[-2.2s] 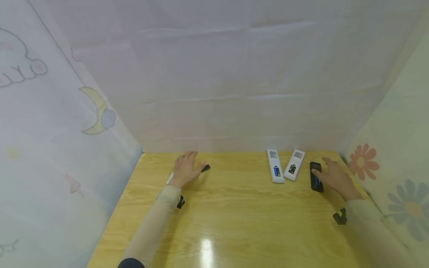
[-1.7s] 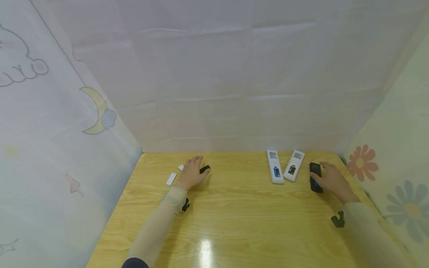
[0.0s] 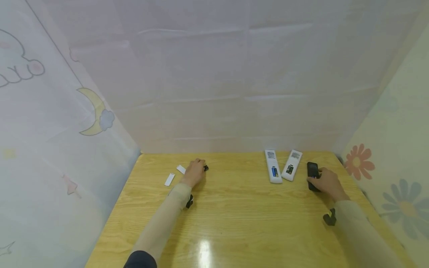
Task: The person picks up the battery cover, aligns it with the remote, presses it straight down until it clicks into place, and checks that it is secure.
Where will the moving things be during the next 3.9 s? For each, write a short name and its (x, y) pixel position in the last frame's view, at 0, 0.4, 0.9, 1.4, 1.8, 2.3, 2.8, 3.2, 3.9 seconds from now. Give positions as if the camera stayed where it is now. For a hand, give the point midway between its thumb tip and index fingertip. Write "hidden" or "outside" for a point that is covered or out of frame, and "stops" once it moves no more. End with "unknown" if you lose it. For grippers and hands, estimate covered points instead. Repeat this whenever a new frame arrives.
right hand: (321, 175) (320, 177) (321, 177) (321, 176) (322, 173) (321, 175) (331, 174) (329, 171) (323, 168)

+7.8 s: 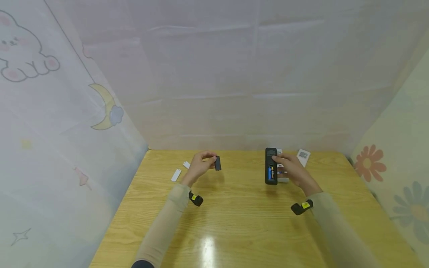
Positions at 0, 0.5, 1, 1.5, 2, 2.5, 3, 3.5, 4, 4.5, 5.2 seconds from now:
black remote control: (271, 166) (268, 167) (262, 168) (260, 167) (257, 167) (255, 168) stops
black battery cover: (218, 163) (221, 163) (223, 161) (224, 159) (226, 159) (229, 160) (231, 160) (233, 160) (238, 160) (241, 162) (245, 164)
left hand: (221, 157) (224, 157) (226, 155) (227, 153) (229, 154) (232, 153) (234, 154) (237, 153) (242, 154) (245, 156) (248, 157)
right hand: (279, 156) (274, 157) (269, 157) (267, 157) (264, 157) (262, 158) (262, 158) stops

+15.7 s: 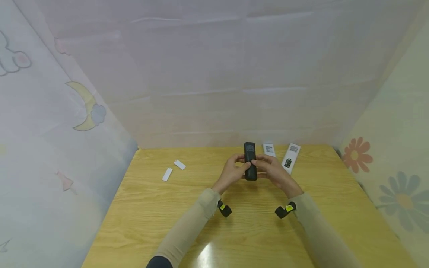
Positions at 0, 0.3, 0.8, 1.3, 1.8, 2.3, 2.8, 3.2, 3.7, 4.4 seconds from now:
left hand: (253, 159) (254, 160) (254, 160) (255, 160) (254, 161) (255, 161) (256, 164) (255, 166) stops
right hand: (257, 159) (259, 159) (260, 160) (260, 159) (260, 160) (261, 161) (261, 165) (261, 167) stops

